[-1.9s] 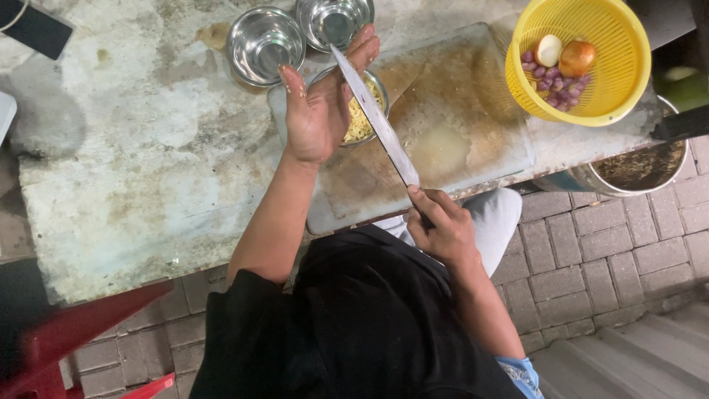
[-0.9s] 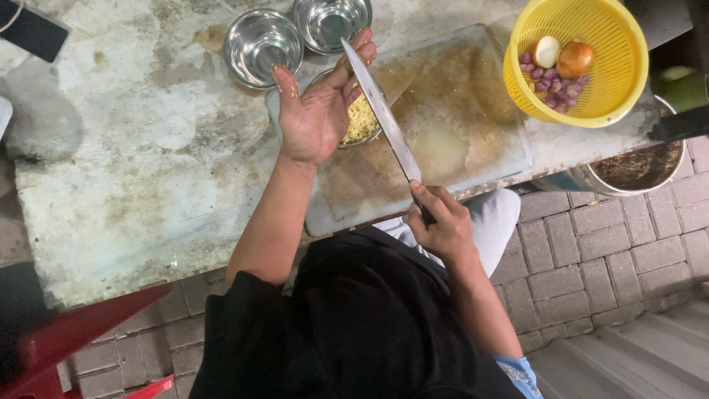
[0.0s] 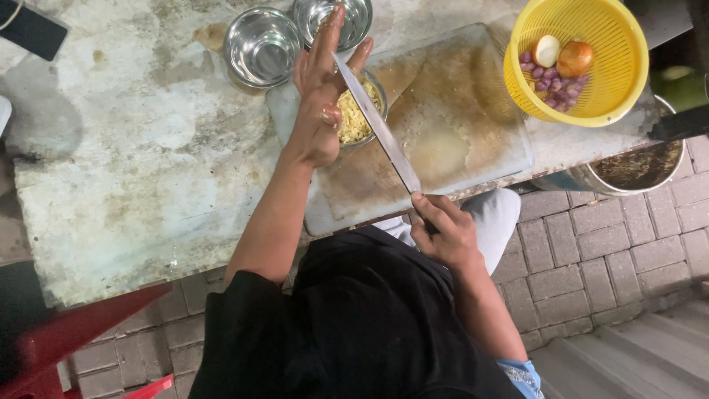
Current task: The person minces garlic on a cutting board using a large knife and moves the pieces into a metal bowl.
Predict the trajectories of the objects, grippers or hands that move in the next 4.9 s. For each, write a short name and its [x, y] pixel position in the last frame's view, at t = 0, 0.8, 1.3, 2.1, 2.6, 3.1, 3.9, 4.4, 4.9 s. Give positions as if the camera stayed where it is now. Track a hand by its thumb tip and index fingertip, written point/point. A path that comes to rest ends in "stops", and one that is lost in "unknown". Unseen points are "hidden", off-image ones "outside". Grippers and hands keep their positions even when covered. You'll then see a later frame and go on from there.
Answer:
large kitchen knife: [388, 142] [414, 125] [380, 169] [374, 178] [368, 185] [364, 186] [372, 184] [429, 141] [402, 148]
left hand: [328, 116]/[371, 44] [335, 120]/[375, 55] [261, 103]/[383, 30] [370, 57]/[414, 5] [300, 150]/[399, 49] [303, 142]/[392, 22] [345, 107]/[365, 6] [373, 62]/outside [374, 58]/[320, 3]
right hand: [423, 217]/[417, 196] [433, 200]/[433, 181] [426, 250]/[429, 229] [435, 255]/[429, 230] [429, 262]/[423, 238] [421, 262]/[418, 240] [430, 261]/[429, 237] [452, 240]/[458, 216] [433, 237]/[437, 213]

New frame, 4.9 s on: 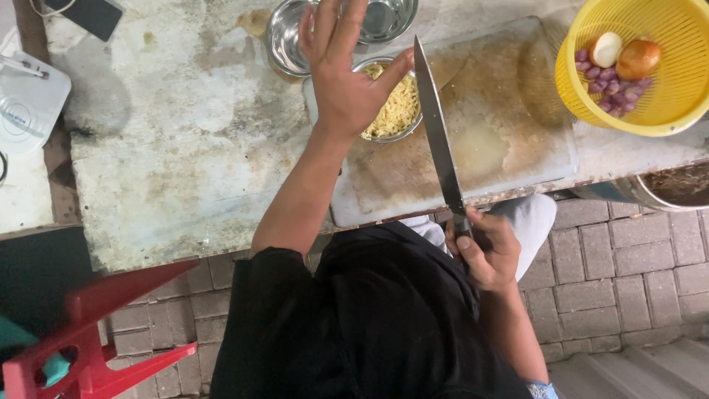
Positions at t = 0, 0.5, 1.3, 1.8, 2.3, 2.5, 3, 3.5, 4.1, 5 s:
large kitchen knife: [439, 145] [445, 140] [426, 153] [432, 148] [437, 146] [419, 156] [425, 149] [433, 145] [454, 135] [434, 143]
left hand: [418, 50]/outside [419, 49]/outside [400, 41]/outside [402, 46]/outside [391, 42]/outside [381, 30]/outside [380, 34]/[404, 7] [325, 31]/outside [317, 36]/[404, 0] [298, 54]/outside
right hand: [463, 240]/[470, 216] [466, 236]/[473, 212] [456, 244]/[462, 218] [460, 240]/[464, 217] [462, 242]/[468, 218] [450, 242]/[456, 218] [451, 236]/[457, 213] [457, 230]/[461, 207] [465, 221]/[472, 201] [452, 221]/[457, 199]

